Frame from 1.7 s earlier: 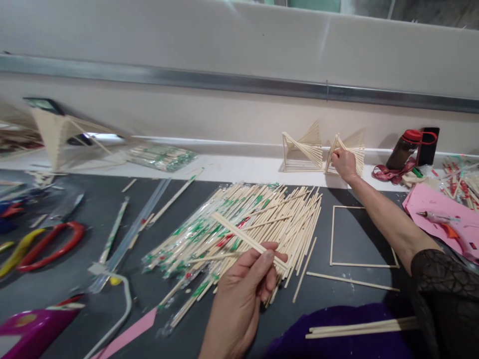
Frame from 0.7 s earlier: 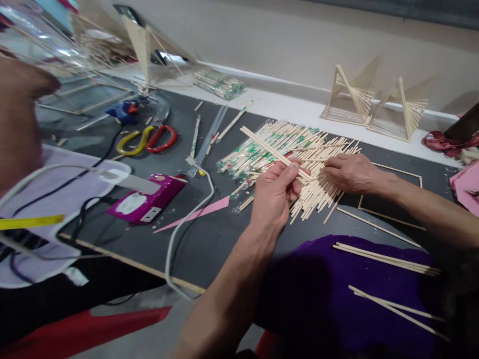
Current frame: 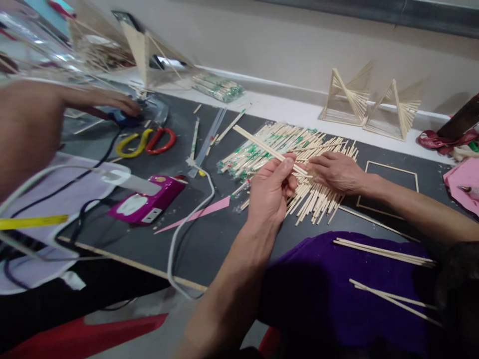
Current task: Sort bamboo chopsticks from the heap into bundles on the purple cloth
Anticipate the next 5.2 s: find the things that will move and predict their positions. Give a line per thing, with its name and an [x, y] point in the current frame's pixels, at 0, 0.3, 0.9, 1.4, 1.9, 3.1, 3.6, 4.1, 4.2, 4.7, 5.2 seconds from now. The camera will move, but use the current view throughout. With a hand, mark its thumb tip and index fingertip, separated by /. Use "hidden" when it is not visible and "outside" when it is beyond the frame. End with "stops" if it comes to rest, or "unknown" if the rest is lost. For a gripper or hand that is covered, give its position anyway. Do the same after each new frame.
pair of bamboo chopsticks: [272, 153] [270, 151] [269, 152] [251, 146] [241, 146] [238, 148] [245, 148] [250, 148] [252, 148] [248, 148] [248, 146]
left hand: [297, 156]/[295, 159] [295, 153]/[292, 159] [293, 154]/[291, 157] [278, 148]/[276, 153] [268, 145]/[268, 151] [265, 146]/[262, 151] [270, 149]/[270, 152] [277, 149]/[273, 154] stops
right hand: [313, 182]/[308, 173] [315, 194]/[313, 184] [306, 199]/[307, 184] [303, 162]/[303, 160] [315, 175]/[316, 178] [292, 161]/[294, 165] [319, 187]/[310, 183] [353, 151]/[341, 146] [347, 150]/[337, 144] [340, 143]/[335, 144] [319, 146]/[308, 145]

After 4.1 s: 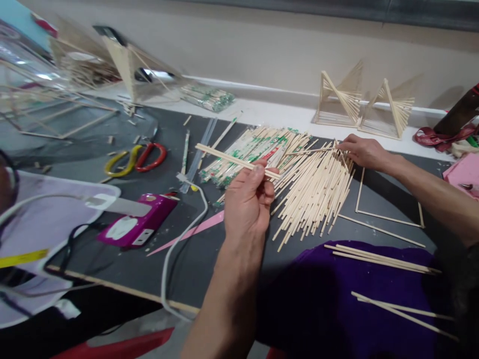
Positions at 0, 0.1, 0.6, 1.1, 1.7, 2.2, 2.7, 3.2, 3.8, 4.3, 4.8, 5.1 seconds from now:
pair of bamboo chopsticks: [239, 163] [241, 162] [237, 163] [237, 161] [250, 164] [240, 162] [214, 162] [221, 162] [222, 157] [237, 152] [299, 169] [298, 173]
single bamboo chopstick: hidden hidden hidden hidden hidden hidden hidden [289, 164] [310, 166] [303, 170] [309, 173] [306, 170]
left hand: [267, 162]/[265, 166] [268, 162]/[265, 166] [264, 160]/[263, 167] [266, 162]/[265, 166] [277, 165]/[276, 168] [269, 162]/[267, 166] [242, 158]/[244, 162] [252, 156]/[253, 162] [256, 159]/[256, 162] [273, 165]/[272, 166] [305, 189]/[296, 208] [314, 189]/[310, 198]
right hand: [350, 154]/[337, 149] [344, 153]/[333, 147] [335, 146]/[330, 147] [314, 151]/[303, 151] [305, 170]/[306, 172] [307, 180]/[310, 180] [301, 154]/[300, 157] [305, 154]/[305, 157] [325, 167]/[336, 169] [319, 166]/[332, 169] [321, 168]/[333, 172] [306, 158]/[302, 146]

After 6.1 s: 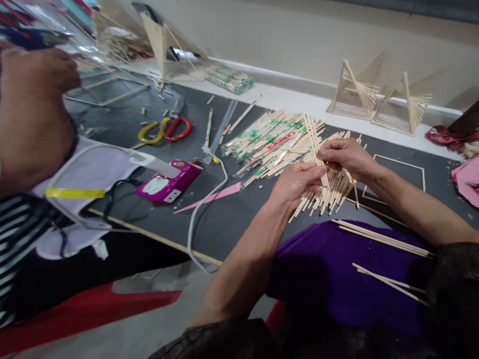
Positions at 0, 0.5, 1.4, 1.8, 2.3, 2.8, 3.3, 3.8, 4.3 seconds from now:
pair of bamboo chopsticks: [316, 151] [306, 147] [315, 150] [323, 145] [322, 156] [320, 157] [319, 159] [322, 163] [322, 164]
single bamboo chopstick: [320, 150] [309, 146] [318, 149] [328, 144] [387, 105] [390, 104] [382, 106] stops
left hand: [336, 168]/[326, 176] [324, 161]/[321, 167] [331, 166]/[324, 180] [333, 175]/[326, 187] [332, 175]/[331, 182] [331, 178]/[329, 184] [329, 180]/[330, 184] [328, 183]/[332, 184] [327, 184]/[330, 188]
right hand: [313, 155]/[322, 159] [317, 188]/[323, 172] [325, 188]/[330, 177] [328, 158]/[328, 159] [380, 106]/[379, 112] [390, 105]/[384, 108] [385, 106]/[378, 111] [382, 106]/[377, 114] [383, 107]/[376, 115]

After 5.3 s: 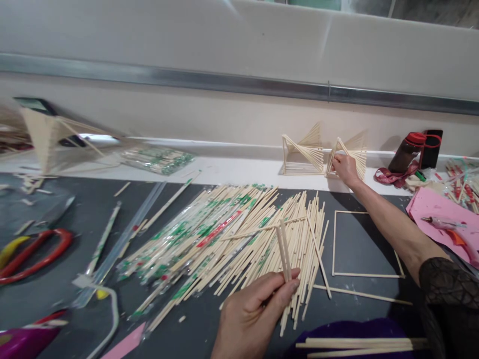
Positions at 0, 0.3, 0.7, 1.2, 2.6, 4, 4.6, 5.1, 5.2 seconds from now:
pair of bamboo chopsticks: [285, 254] [286, 255] [287, 254] [288, 253] [312, 239] hidden [320, 273] [318, 293] [314, 276]
single bamboo chopstick: [332, 158] [332, 157] [332, 157] [333, 160] [406, 249] [410, 245] [405, 249] stops
single bamboo chopstick: [362, 294] [362, 294] [362, 294] [362, 294] [362, 294] [362, 294] [362, 294] [344, 271] [335, 244]
left hand: [292, 285]/[298, 286] [292, 283]/[299, 281] [294, 282]/[302, 283] [294, 283]/[302, 280] [311, 276]/[309, 272] unknown
right hand: [334, 160]/[331, 167] [334, 161]/[332, 168] [336, 161]/[331, 167] [335, 160]/[332, 168] [394, 263]/[403, 275] [401, 242]/[404, 250] [399, 249]/[400, 254] [398, 252]/[399, 257] [398, 252]/[399, 258]

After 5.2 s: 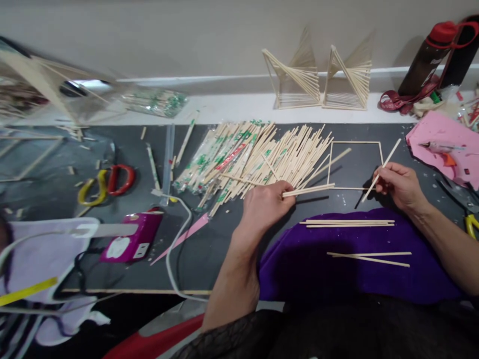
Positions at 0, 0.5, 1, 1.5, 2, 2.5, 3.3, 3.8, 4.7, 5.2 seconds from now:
pair of bamboo chopsticks: [308, 190] [311, 187] [311, 178] [311, 182] [317, 189] [321, 179] hidden hidden hidden hidden
single bamboo chopstick: [382, 171] [380, 171] [381, 169] [381, 171] [380, 172] [381, 172] [381, 170] [381, 160] [339, 151] [339, 158]
single bamboo chopstick: [323, 168] [313, 171] hidden hidden hidden hidden hidden hidden hidden hidden
left hand: [288, 196]/[291, 192] [297, 193]/[292, 194] [298, 187]/[293, 185] [300, 198]/[298, 202] [301, 195]/[295, 194] [312, 196]/[307, 199] [337, 227]/[345, 223] [345, 213]/[352, 205] [342, 172]/[346, 184] [350, 183]/[349, 186]
right hand: [376, 171]/[377, 177] [375, 171]/[376, 177] [374, 171]/[377, 177] [373, 174]/[376, 179] [372, 175]/[376, 180] [372, 174]/[375, 179] [373, 173]/[376, 178] [373, 154]/[377, 161] [328, 157]/[345, 164] [333, 160]/[339, 168]

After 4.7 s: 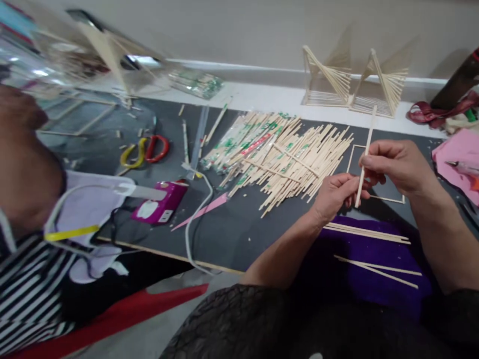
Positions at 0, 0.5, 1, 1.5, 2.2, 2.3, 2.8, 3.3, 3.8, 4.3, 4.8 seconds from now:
single bamboo chopstick: [366, 157] [364, 163] [388, 188] [383, 184] [384, 184] [386, 185] [387, 190] [396, 194] [396, 195] [396, 193] [395, 191]
left hand: [365, 177]/[364, 190] [372, 190]/[369, 192] [385, 221]/[380, 220] [381, 216]/[376, 216] [381, 217]/[377, 218] [382, 218]/[379, 219] [383, 222]/[376, 223] [385, 227]/[383, 226] [385, 228]/[383, 226] [384, 225]/[383, 225] [385, 223]/[384, 223]
right hand: [356, 160]/[370, 170] [359, 163]/[362, 173] [328, 162]/[322, 160] [285, 176]/[278, 156] [303, 154]/[298, 138] [310, 150]/[308, 137] [327, 162]/[321, 156] [339, 176]/[339, 177] [305, 183]/[301, 170] [312, 187]/[308, 175] [305, 146]/[303, 149]

